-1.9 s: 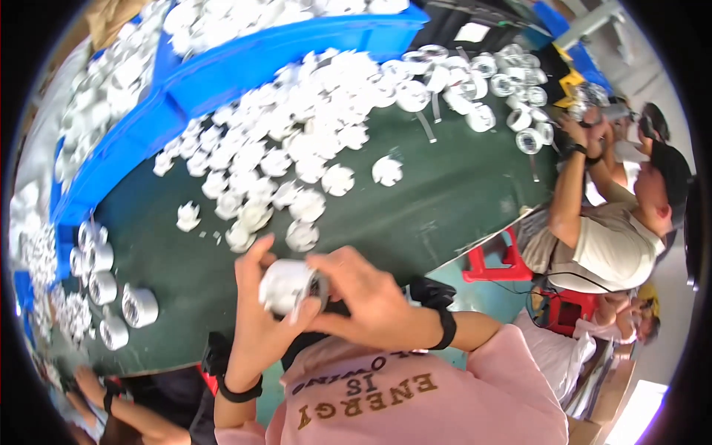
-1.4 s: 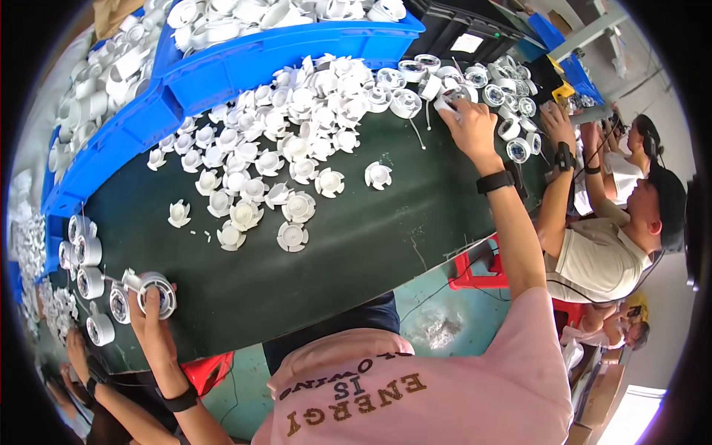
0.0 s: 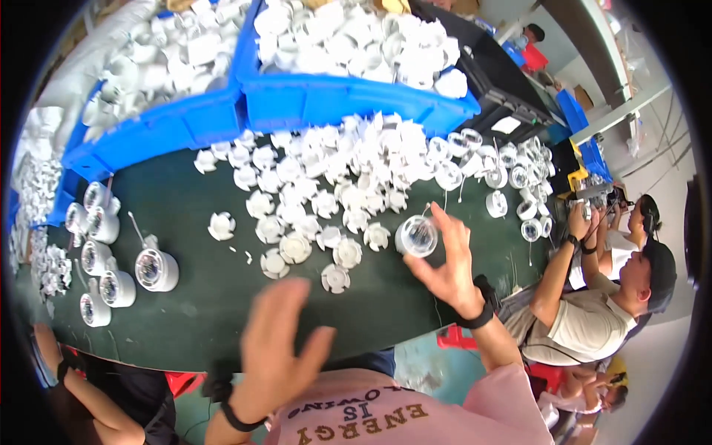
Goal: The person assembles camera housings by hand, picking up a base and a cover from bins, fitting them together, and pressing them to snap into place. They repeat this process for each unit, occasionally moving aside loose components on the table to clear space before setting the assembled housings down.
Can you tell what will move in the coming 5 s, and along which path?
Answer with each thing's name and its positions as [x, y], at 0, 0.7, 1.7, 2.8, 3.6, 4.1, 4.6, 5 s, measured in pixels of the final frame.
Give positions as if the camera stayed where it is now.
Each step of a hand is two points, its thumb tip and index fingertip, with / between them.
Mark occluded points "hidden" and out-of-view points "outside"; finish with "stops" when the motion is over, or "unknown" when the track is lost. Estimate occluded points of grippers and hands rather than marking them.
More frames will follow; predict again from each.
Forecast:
round white wired base: [417, 236] [294, 339] [325, 306] [312, 345] [415, 297] [413, 306] [361, 335] [357, 341]
white finned rotor: hidden [312, 333] [338, 299] hidden hidden hidden hidden hidden
white ring cover: hidden [444, 80] [385, 300] [336, 340] [396, 279] [395, 289] hidden hidden
white outer shell with hinge: hidden hidden hidden hidden hidden [210, 64] [322, 332] [324, 338]
left hand: [309, 327]/[292, 278] [286, 311]/[305, 298] [312, 282]/[327, 289] [317, 328]/[321, 306] [200, 72]/[186, 85] [219, 49]/[212, 61] [344, 344]/[332, 298] [346, 346]/[331, 304]
right hand: [413, 258]/[432, 208] [444, 59]/[439, 49] [385, 298]/[374, 292] [330, 365]/[325, 300] [436, 258]/[381, 270] [422, 304]/[392, 273] [353, 362]/[351, 298] [342, 366]/[353, 312]

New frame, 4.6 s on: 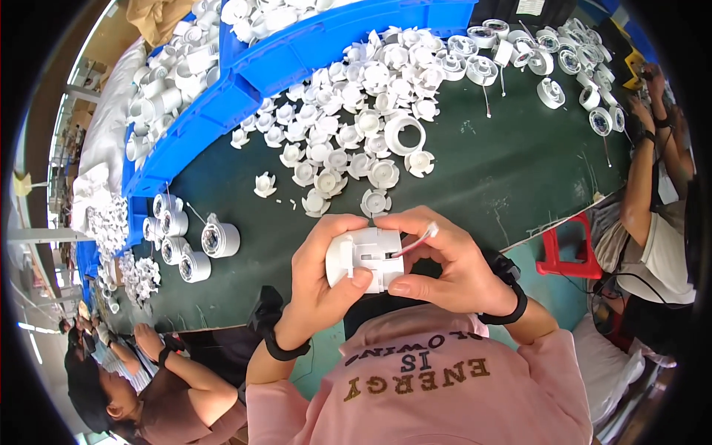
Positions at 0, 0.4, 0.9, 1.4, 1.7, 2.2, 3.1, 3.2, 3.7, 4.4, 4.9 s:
round white wired base: [390, 259] [389, 267] [412, 256] [300, 259] [239, 241] [220, 239] stops
white outer shell with hinge: [354, 260] [360, 266] [383, 253] [288, 256] [247, 241] [231, 238] stops
white ring cover: [405, 135] [405, 135] [405, 135] [405, 135] [405, 135] [405, 135] [405, 135] [405, 135] [405, 135] [384, 277] [385, 247]
round white wired base: [551, 93] [551, 93] [551, 93] [551, 93] [549, 102] [437, 155] [502, 151] [500, 153] [446, 214] [342, 242] [356, 249]
white finned rotor: hidden hidden hidden hidden hidden hidden [490, 161] [489, 161] [435, 236] [365, 250] hidden
white finned rotor: hidden hidden hidden hidden hidden hidden [413, 197] [433, 207] [415, 196] stops
left hand: [371, 270]/[358, 223] [375, 272]/[365, 230] [388, 249]/[390, 222] [283, 250]/[291, 226] [225, 228]/[238, 223] [289, 236]/[274, 216] [419, 214]/[413, 205] [433, 226]/[428, 216] [402, 210]/[446, 229] [324, 239]/[346, 212] [362, 239]/[370, 225]
right hand: [392, 292]/[383, 221] [385, 297]/[384, 235] [402, 285]/[414, 228] [507, 141]/[512, 102] [545, 107]/[542, 81] [434, 169]/[443, 147] [506, 156]/[502, 125] [502, 158]/[498, 126] [460, 220]/[439, 175] [403, 239]/[388, 265] [396, 270]/[378, 211]

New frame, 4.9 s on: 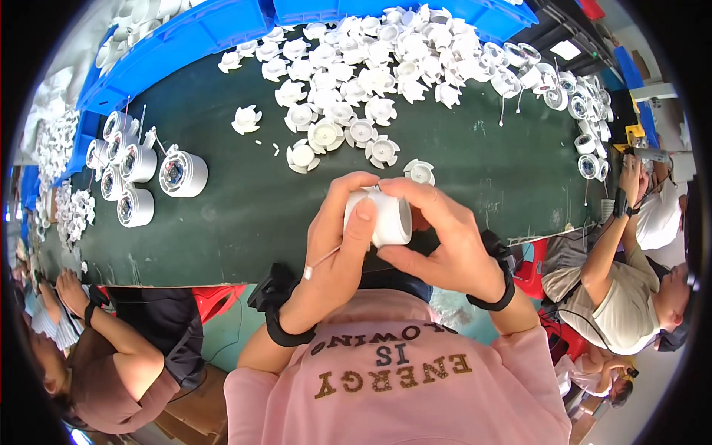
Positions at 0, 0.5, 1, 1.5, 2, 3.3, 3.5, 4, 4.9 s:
white ring cover: [390, 220] [387, 230] [382, 232] [451, 172] [511, 191] hidden hidden hidden hidden
round white wired base: [358, 216] [364, 227] [365, 226] [470, 188] [534, 206] [422, 233] [421, 214] [191, 217] [181, 178]
white outer shell with hinge: hidden hidden hidden hidden hidden [386, 227] [384, 196] [204, 217] [194, 180]
left hand: [369, 205]/[372, 192] [342, 196]/[369, 203] [349, 202]/[367, 197] [421, 207]/[431, 121] outside [367, 206]/[381, 185] [404, 224]/[382, 165] [185, 199]/[195, 195] [162, 174]/[161, 164]
right hand: [390, 248]/[394, 178] [374, 267]/[390, 197] [359, 266]/[376, 193] [443, 194]/[453, 145] [547, 187]/[505, 170] [399, 271]/[425, 202] [406, 248]/[435, 185] [588, 116]/[601, 112] [552, 92]/[561, 78]

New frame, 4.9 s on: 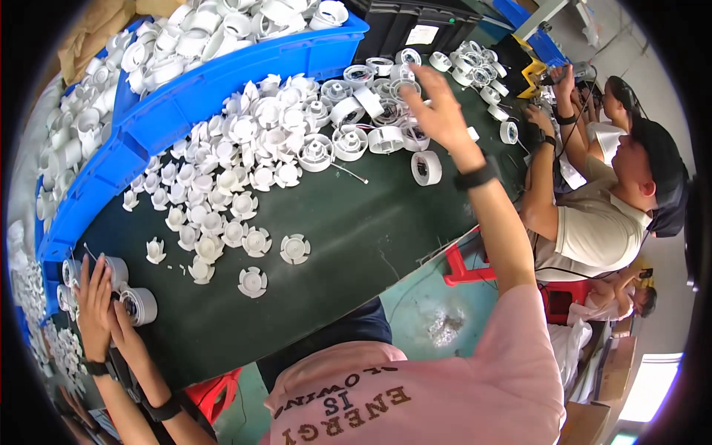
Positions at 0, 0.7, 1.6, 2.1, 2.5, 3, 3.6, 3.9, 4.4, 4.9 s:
round white wired base: [426, 168] [394, 206] [308, 236] [255, 316] [259, 338] [227, 308] [227, 337] [233, 353] [224, 336] [309, 295]
white finned rotor: [295, 249] [295, 249] [292, 248] [234, 326] [264, 361] [236, 319] hidden hidden hidden hidden
white finned rotor: [253, 281] [269, 268] [283, 266] [271, 271] [260, 275] stops
white ring cover: hidden hidden hidden hidden [295, 15] [255, 296] [246, 331] [251, 350] [239, 333] [283, 306]
left hand: [118, 308]/[115, 298] [305, 306]/[287, 270] [311, 321]/[287, 285] [220, 303]/[263, 292] [244, 353]/[259, 315] [184, 305]/[218, 274] [204, 333]/[221, 308] [215, 350]/[227, 319] [209, 328]/[225, 302] [118, 165]/[114, 149]
right hand: [409, 91]/[415, 70] [389, 208]/[396, 196] [307, 245]/[289, 219] [252, 303]/[222, 274] [287, 22]/[302, 21] [274, 320]/[259, 264] [259, 354]/[238, 323] [256, 367]/[220, 319] [254, 353]/[225, 292] [305, 315]/[287, 254]

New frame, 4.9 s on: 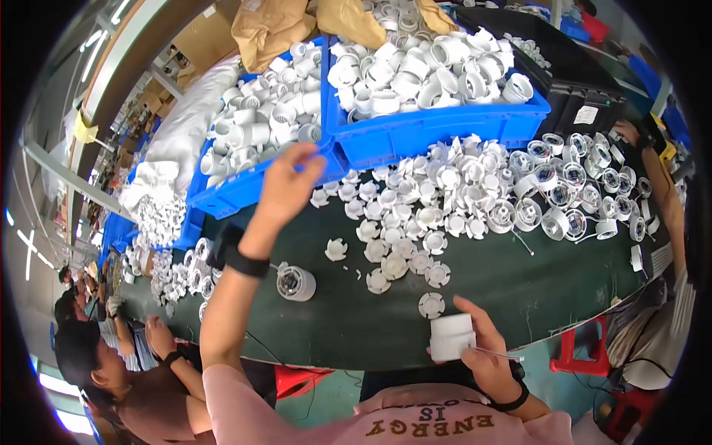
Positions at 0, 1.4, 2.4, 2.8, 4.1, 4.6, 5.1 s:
round white wired base: [464, 336] [429, 353] [341, 328] [297, 292] [284, 289] stops
white outer shell with hinge: hidden [402, 351] [343, 319] [300, 289] [294, 292] stops
round white wired base: hidden hidden hidden [524, 216] [489, 272] [481, 275] [396, 338]
white finned rotor: hidden hidden hidden hidden [477, 281] [470, 280] [402, 348]
left hand: [321, 172]/[316, 156] [395, 345]/[406, 324] [344, 323]/[340, 301] [296, 285]/[290, 278] [421, 358]/[417, 346] [428, 360]/[426, 345] [403, 348]/[398, 318]
right hand: [461, 350]/[459, 299] [429, 371]/[434, 327] [508, 273]/[509, 244] [530, 229]/[516, 193] [490, 283]/[494, 252] [483, 292]/[479, 257] [418, 331]/[376, 301]

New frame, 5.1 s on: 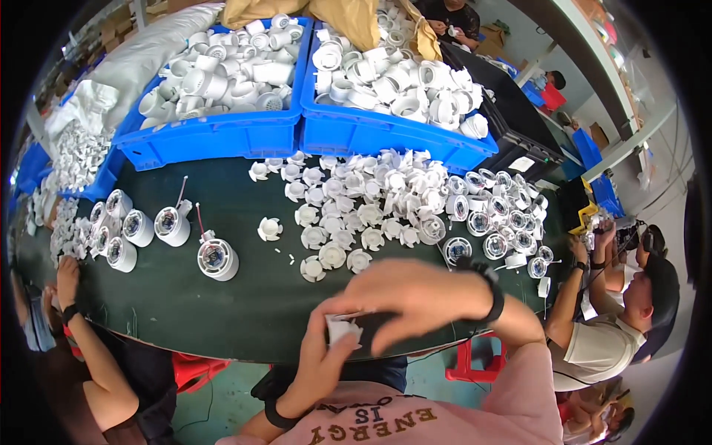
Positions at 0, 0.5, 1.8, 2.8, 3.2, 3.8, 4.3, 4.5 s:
round white wired base: [339, 324] [322, 349] [338, 346] [405, 334] [400, 331] [388, 339] [376, 346] [371, 350]
white ring cover: hidden [404, 132] [363, 345] [401, 319] [390, 317] [376, 334] hidden hidden
white outer shell with hinge: hidden hidden hidden [252, 97] [258, 102] [356, 324] [361, 345] [356, 351]
left hand: [349, 335]/[341, 304] [311, 322]/[335, 323] [341, 341]/[341, 318] [259, 98]/[253, 88] [253, 92]/[256, 81] [354, 327]/[362, 293] [352, 349]/[358, 317] [353, 359]/[356, 321]
right hand: [375, 315]/[339, 280] [411, 146]/[413, 149] [356, 355]/[354, 319] [384, 343]/[415, 309] [379, 342]/[407, 303] [378, 361]/[403, 315] [366, 374]/[376, 319] [359, 375]/[365, 325]

